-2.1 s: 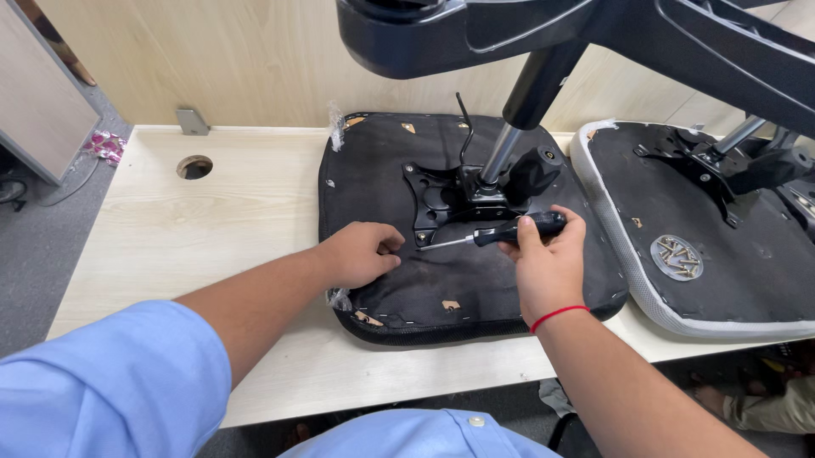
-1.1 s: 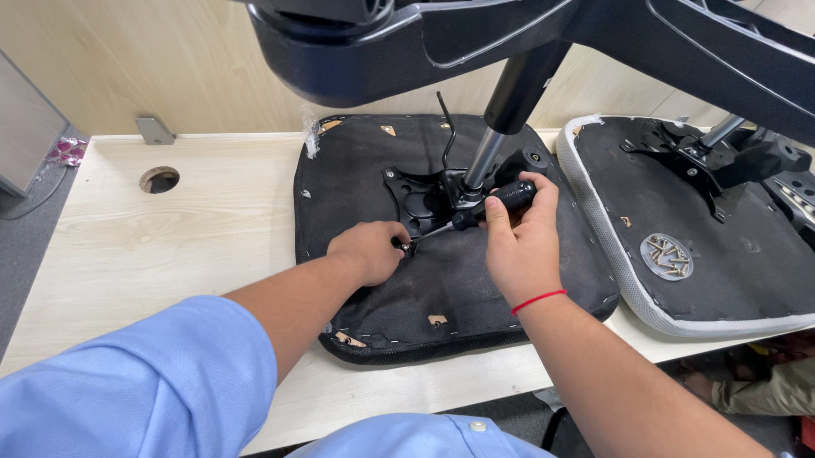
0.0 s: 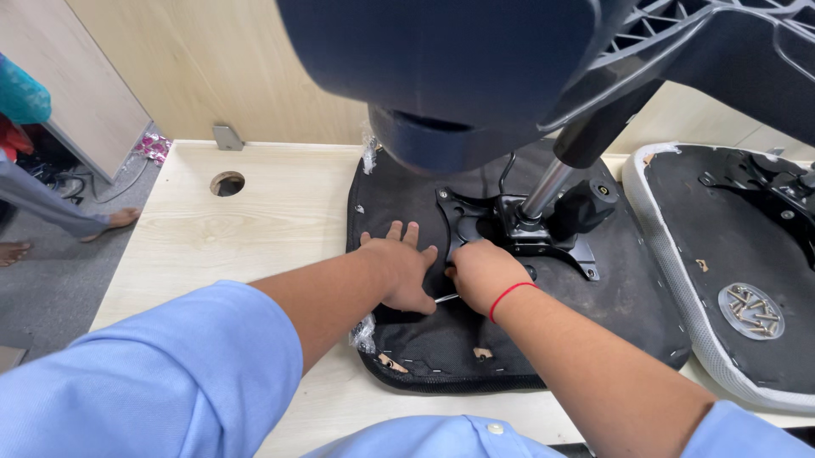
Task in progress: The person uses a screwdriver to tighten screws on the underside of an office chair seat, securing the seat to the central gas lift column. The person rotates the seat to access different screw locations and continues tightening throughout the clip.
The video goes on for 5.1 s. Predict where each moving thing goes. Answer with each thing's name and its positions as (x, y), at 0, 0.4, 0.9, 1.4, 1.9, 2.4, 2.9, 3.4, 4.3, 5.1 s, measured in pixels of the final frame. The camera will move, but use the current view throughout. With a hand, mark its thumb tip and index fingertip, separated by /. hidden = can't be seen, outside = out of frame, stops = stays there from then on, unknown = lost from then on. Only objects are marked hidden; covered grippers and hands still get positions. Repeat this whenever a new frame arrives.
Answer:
small metal screw: (454, 275) (454, 275) (454, 275) (445, 268) hidden hidden hidden hidden (447, 270) (463, 257)
left hand: (428, 311)/(433, 248) (416, 284)/(433, 258) (429, 275)/(427, 260) (436, 265)/(447, 265) (440, 273)/(446, 276) (436, 270)/(438, 272) (441, 278)/(438, 273) (438, 279)/(424, 269) (435, 274)/(449, 272) (455, 259)/(451, 256)
right hand: (452, 274)/(462, 275) (450, 277)/(460, 271) (483, 275)/(485, 261) (505, 345)/(541, 277) (506, 348)/(538, 284) stops

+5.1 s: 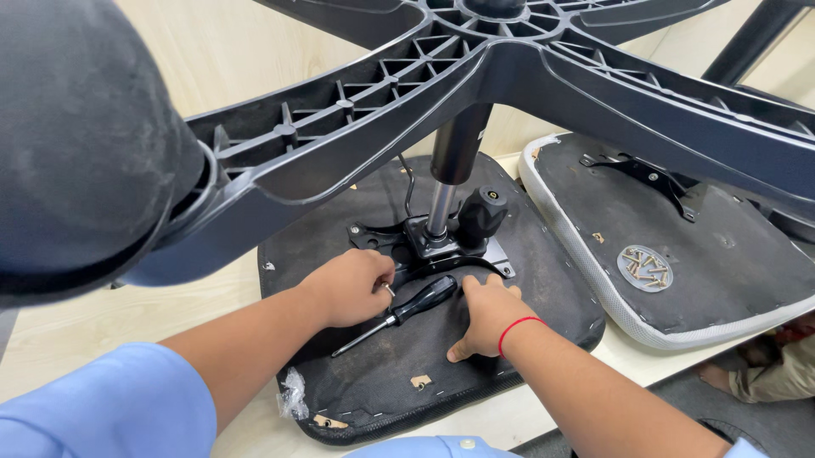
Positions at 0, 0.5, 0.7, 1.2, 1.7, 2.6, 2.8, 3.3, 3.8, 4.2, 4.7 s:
black-handled screwdriver: (396, 317) (396, 317) (396, 317) (396, 317) (396, 317) (396, 317) (396, 317) (391, 320) (411, 335) (398, 332) (444, 345)
black office chair with wheeled base: (434, 238) (434, 238) (434, 238) (434, 238) (434, 238) (434, 238) (434, 238) (431, 241) (443, 247) (461, 250) (469, 255)
small metal screw: (388, 290) (425, 307) (422, 302) (553, 281) (648, 267) hidden hidden hidden hidden hidden hidden
left hand: (382, 293)/(379, 290) (415, 307)/(420, 302) (415, 306)/(421, 301) (361, 333)/(367, 271) (357, 333)/(366, 268) (356, 333)/(364, 268) (354, 331)/(362, 271) (298, 57)/(406, 142) (399, 73)/(491, 140) (500, 94)/(559, 138) (595, 142)/(632, 173)
right hand: (455, 365)/(467, 293) (433, 303)/(430, 305) (428, 316)/(428, 315) (571, 261)/(576, 254) (650, 273)/(661, 277) (466, 337)/(450, 295) (469, 340)/(445, 281) (464, 350)/(430, 312) (484, 365)/(450, 324) (495, 381)/(475, 357) (501, 387)/(487, 343)

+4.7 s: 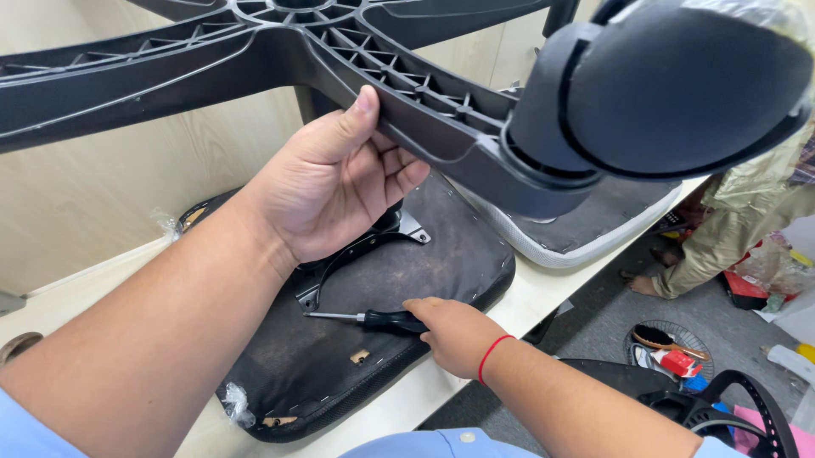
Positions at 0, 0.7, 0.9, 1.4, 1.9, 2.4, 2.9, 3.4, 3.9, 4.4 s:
black-handled screwdriver: (368, 318) (356, 328) (367, 328) (379, 318) (373, 319) (377, 315) (390, 300) (404, 277) (410, 294) (409, 313)
black office chair with wheeled base: (360, 229) (348, 230) (344, 234) (349, 239) (353, 240) (345, 241) (328, 253) (324, 252) (343, 252) (352, 244)
left hand: (367, 92)/(418, 113) (298, 242)/(284, 214) (239, 236)/(214, 221) (213, 238)/(191, 231) (216, 245)/(202, 219) (204, 265)/(181, 243) (185, 308)/(152, 268) (205, 353)/(176, 305) (220, 337)/(206, 282) (254, 366)/(231, 314)
right hand: (428, 339)/(409, 305) (407, 357)/(408, 334) (415, 358)/(423, 336) (413, 365)/(433, 344) (410, 365)/(427, 336) (419, 357)/(430, 329) (436, 324)/(436, 301) (446, 291)/(445, 271) (436, 337)/(421, 315) (442, 435)/(429, 331)

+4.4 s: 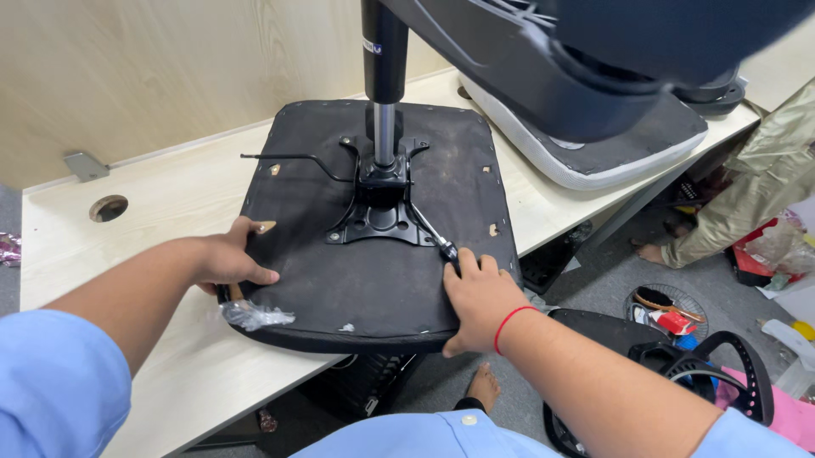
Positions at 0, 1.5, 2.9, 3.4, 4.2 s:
black-handled screwdriver: (442, 243) (463, 222) (414, 291) (432, 263) (457, 170)
black office chair with wheeled base: (383, 176) (367, 176) (363, 205) (355, 198) (366, 151)
left hand: (279, 278)/(256, 228) (229, 209)/(202, 192) (243, 255)/(209, 208) (259, 292)/(218, 258) (330, 280)/(273, 267)
right hand: (453, 359)/(450, 267) (499, 299)/(468, 243) (378, 434)/(423, 316) (461, 392)/(443, 282) (520, 252)/(465, 182)

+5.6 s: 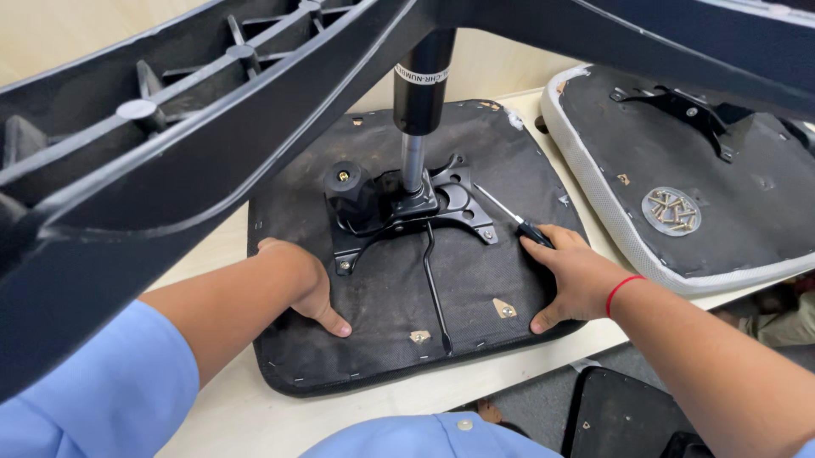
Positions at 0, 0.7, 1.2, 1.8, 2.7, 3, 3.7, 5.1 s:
black-handled screwdriver: (518, 223) (514, 227) (540, 228) (544, 219) (518, 193) (515, 191) (503, 188) (516, 196)
left hand: (349, 341)/(301, 298) (345, 345)/(296, 305) (343, 344)/(290, 309) (331, 122)/(374, 164) (329, 38)/(403, 62) (340, 53)/(414, 58) (477, 218)/(474, 198) (507, 190)/(525, 165)
right hand: (540, 335)/(520, 237) (539, 326)/(522, 245) (565, 252)/(573, 220) (565, 206)/(586, 171) (533, 174)/(521, 138) (509, 160)/(505, 136) (504, 160)/(505, 126) (512, 148)/(526, 143)

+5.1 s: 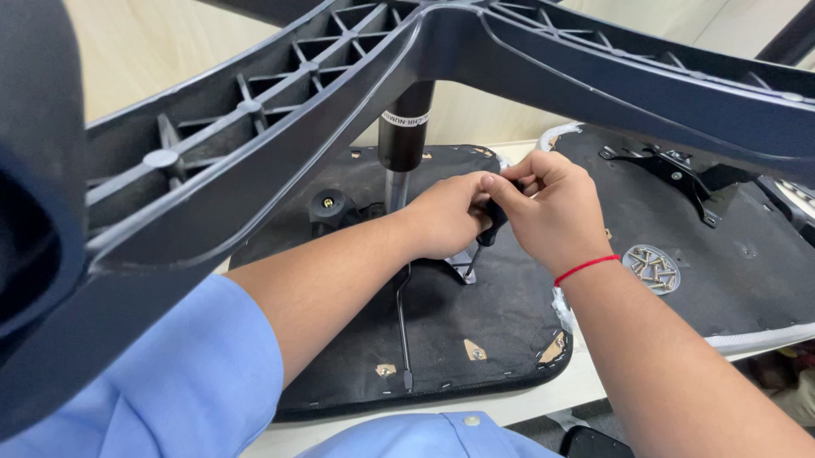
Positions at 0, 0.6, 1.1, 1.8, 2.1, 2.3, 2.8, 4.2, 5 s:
left hand: (483, 223)/(502, 201) (487, 228)/(500, 201) (495, 235)/(497, 210) (489, 222)/(497, 196) (493, 229)/(495, 202) (487, 225)/(498, 196) (491, 235)/(488, 210) (484, 232)/(495, 216) (485, 238)/(486, 211)
right hand: (486, 184)/(501, 181) (499, 185)/(508, 183) (499, 186)/(507, 180) (492, 180)/(499, 162) (487, 181)/(499, 167) (500, 184)/(508, 158) (493, 186)/(504, 176) (495, 197)/(503, 174) (494, 190)/(505, 183)

